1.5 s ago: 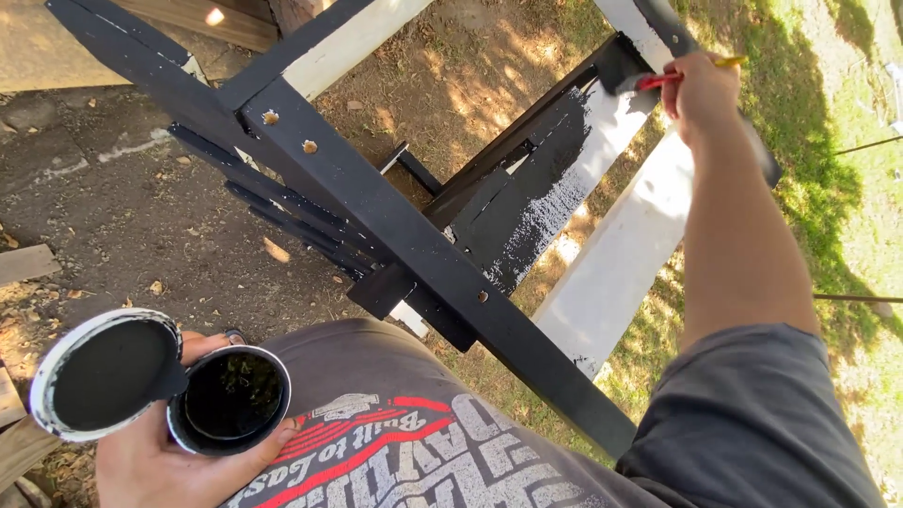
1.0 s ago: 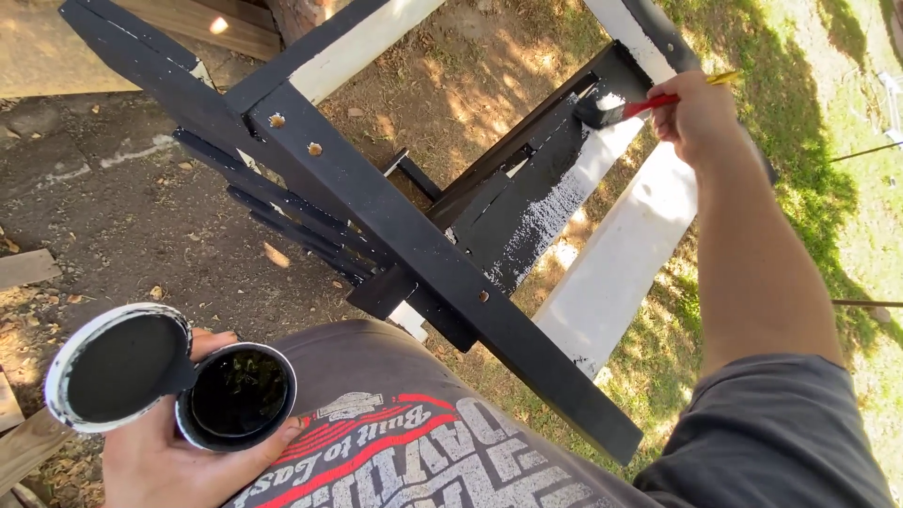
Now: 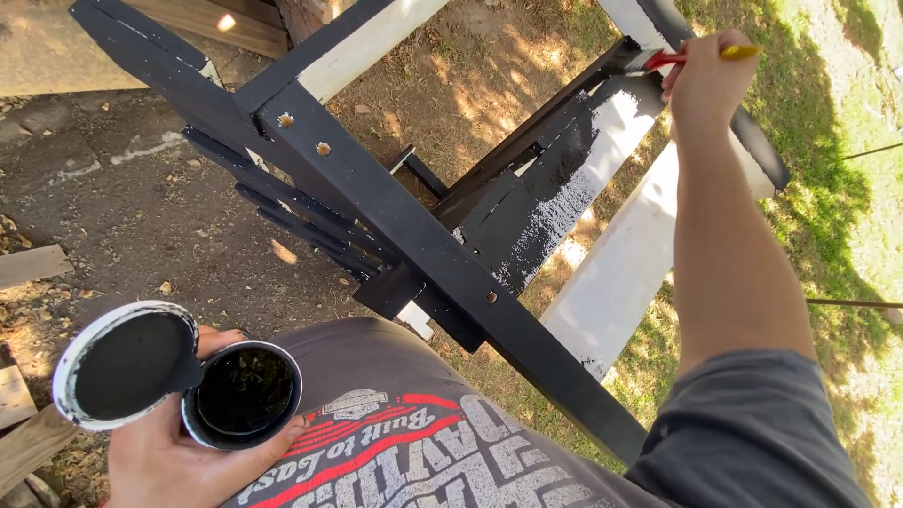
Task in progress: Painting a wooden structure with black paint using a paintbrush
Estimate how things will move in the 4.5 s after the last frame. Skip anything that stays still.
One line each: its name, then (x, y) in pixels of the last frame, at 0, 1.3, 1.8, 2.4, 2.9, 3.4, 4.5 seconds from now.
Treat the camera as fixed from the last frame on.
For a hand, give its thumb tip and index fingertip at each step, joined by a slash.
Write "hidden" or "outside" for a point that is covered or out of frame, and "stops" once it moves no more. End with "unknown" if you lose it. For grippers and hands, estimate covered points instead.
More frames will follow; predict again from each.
red and yellow paintbrush: (666, 59) (611, 124) (616, 118) (617, 207) (573, 262) (660, 169) (684, 99)
paint container with hinged lid: (240, 392) (256, 390) (261, 385) (252, 373) (261, 369) (269, 374) (281, 368)
left hand: (297, 420)/(235, 350) (303, 422)/(257, 346) (307, 420)/(260, 338) (306, 411)/(254, 325) (306, 411)/(272, 324) (312, 414)/(280, 326) (324, 408)/(285, 328)
right hand: (696, 52)/(691, 58) (632, 115)/(627, 122) (641, 106)/(634, 121) (636, 195)/(628, 210) (584, 249)/(576, 258) (644, 164)/(644, 152) (708, 96)/(708, 98)

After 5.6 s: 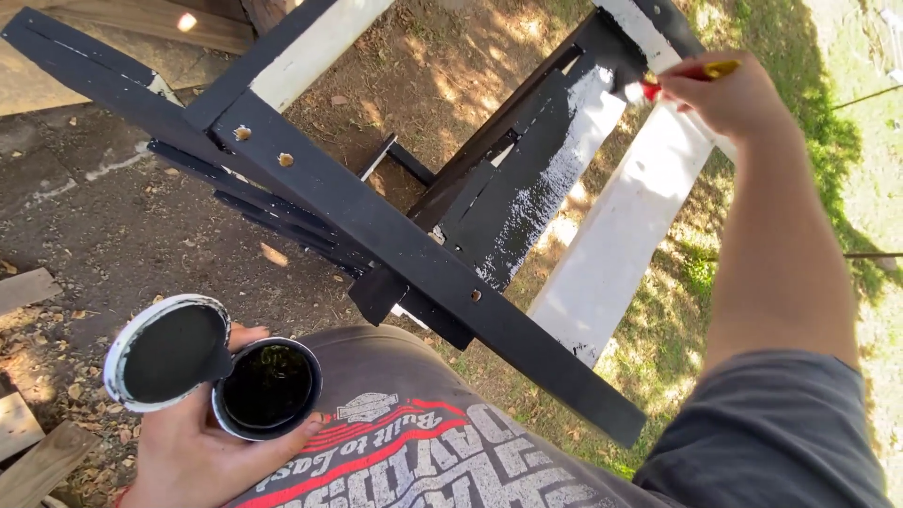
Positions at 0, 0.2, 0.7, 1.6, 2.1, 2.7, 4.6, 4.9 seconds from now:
red and yellow paintbrush: (656, 87) (688, 57) (665, 45) (608, 105) (646, 45) (606, 127) (655, 407) (558, 440)
paint container with hinged lid: (264, 387) (263, 388) (273, 389) (265, 399) (275, 404) (265, 404) (377, 373) (386, 391)
left hand: (309, 421)/(262, 345) (310, 417)/(263, 348) (318, 422)/(271, 348) (313, 430)/(265, 360) (322, 434)/(271, 363) (319, 432)/(266, 363) (388, 411)/(385, 313) (406, 433)/(398, 330)
right hand: (668, 90)/(661, 87) (694, 64)/(691, 59) (664, 44)/(656, 46) (623, 100)/(622, 95) (639, 48)/(634, 52) (628, 112)/(618, 114) (689, 451)/(685, 439) outside

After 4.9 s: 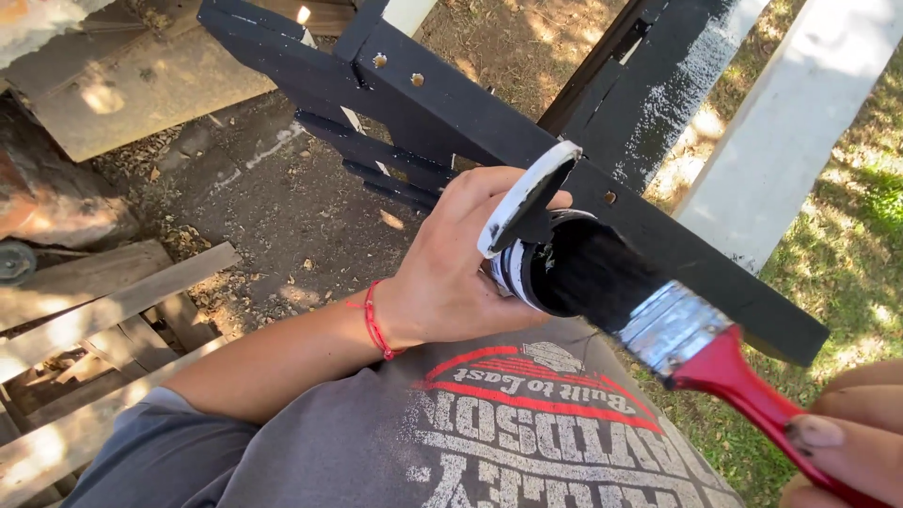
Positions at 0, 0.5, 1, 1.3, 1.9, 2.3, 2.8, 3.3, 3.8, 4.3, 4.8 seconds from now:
red and yellow paintbrush: (713, 364) (714, 374) (632, 325) (653, 314) outside outside outside outside (771, 46) (783, 23) (859, 16)
paint container with hinged lid: (550, 261) (558, 266) (576, 279) (574, 264) (530, 236) (422, 273) (411, 278) (406, 281) (410, 277) (411, 282) (408, 287)
left hand: (571, 302)/(560, 200) (582, 304)/(563, 205) (580, 300)/(574, 216) (587, 285)/(574, 200) (554, 279)/(525, 142) (423, 273)/(415, 232) (449, 316)/(407, 243) (435, 304)/(402, 252) (449, 313)/(404, 238) (449, 319)/(405, 246) (449, 321)/(403, 250)
right hand: (799, 458)/(788, 445) (814, 479)/(798, 450) (645, 416)/(653, 355) (727, 390)/(709, 345) outside outside outside outside (805, 15)/(800, 31) (807, 17)/(796, 20) (894, 23)/(886, 14)

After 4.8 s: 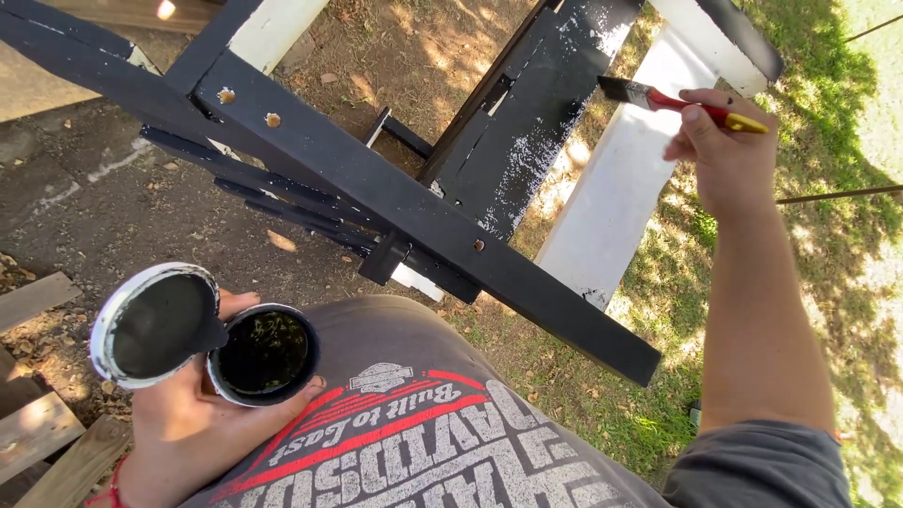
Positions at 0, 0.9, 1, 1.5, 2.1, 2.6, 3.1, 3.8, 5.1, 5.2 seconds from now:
red and yellow paintbrush: (663, 100) (659, 62) (662, 54) (694, 12) (682, 40) (656, 45) (655, 44) (690, 32) (678, 44) (685, 40)
paint container with hinged lid: (261, 353) (301, 356) (304, 359) (296, 373) (295, 371) (294, 374) (291, 374) (292, 370) stops
left hand: (311, 387)/(256, 310) (348, 385)/(291, 312) (352, 383)/(294, 315) (350, 390)/(288, 334) (348, 391)/(284, 327) (347, 395)/(282, 329) (342, 396)/(275, 334) (343, 393)/(282, 329) (339, 392)/(276, 327) (340, 392)/(272, 328)
right hand: (685, 110)/(680, 101) (679, 73)/(675, 62) (685, 56)/(682, 47) (715, 16)/(721, 13) (712, 35)/(711, 33) (689, 35)/(694, 36) (670, 22)/(669, 37) (727, 33)/(722, 31) (706, 53)/(699, 49) (714, 56)/(701, 48)

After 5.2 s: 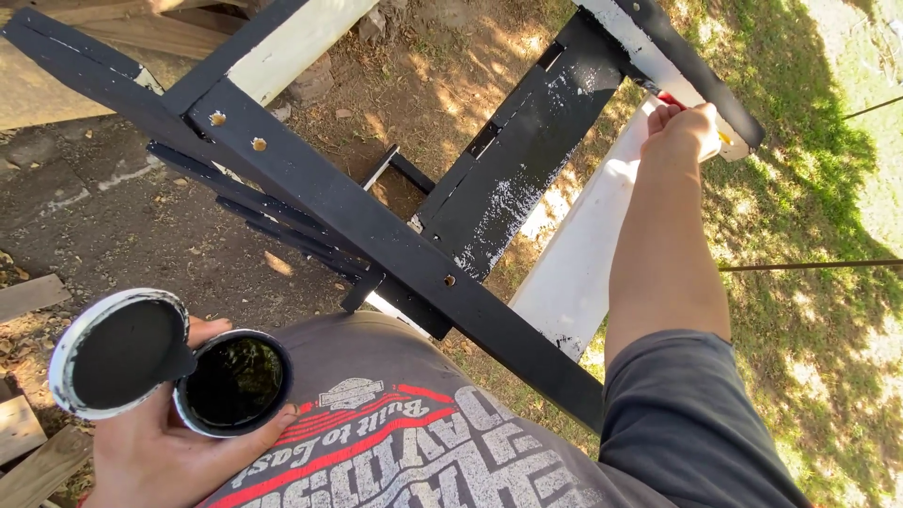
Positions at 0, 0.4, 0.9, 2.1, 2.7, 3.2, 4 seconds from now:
red and yellow paintbrush: (666, 99) (674, 100) (662, 86) (603, 85) (617, 65) (604, 94) (570, 162)
right hand: (694, 115)/(680, 106) (706, 113)/(692, 109) (690, 97)/(682, 94) (601, 94)/(595, 86) (625, 65)/(621, 71) (610, 96)/(602, 96) (574, 175)/(568, 172)

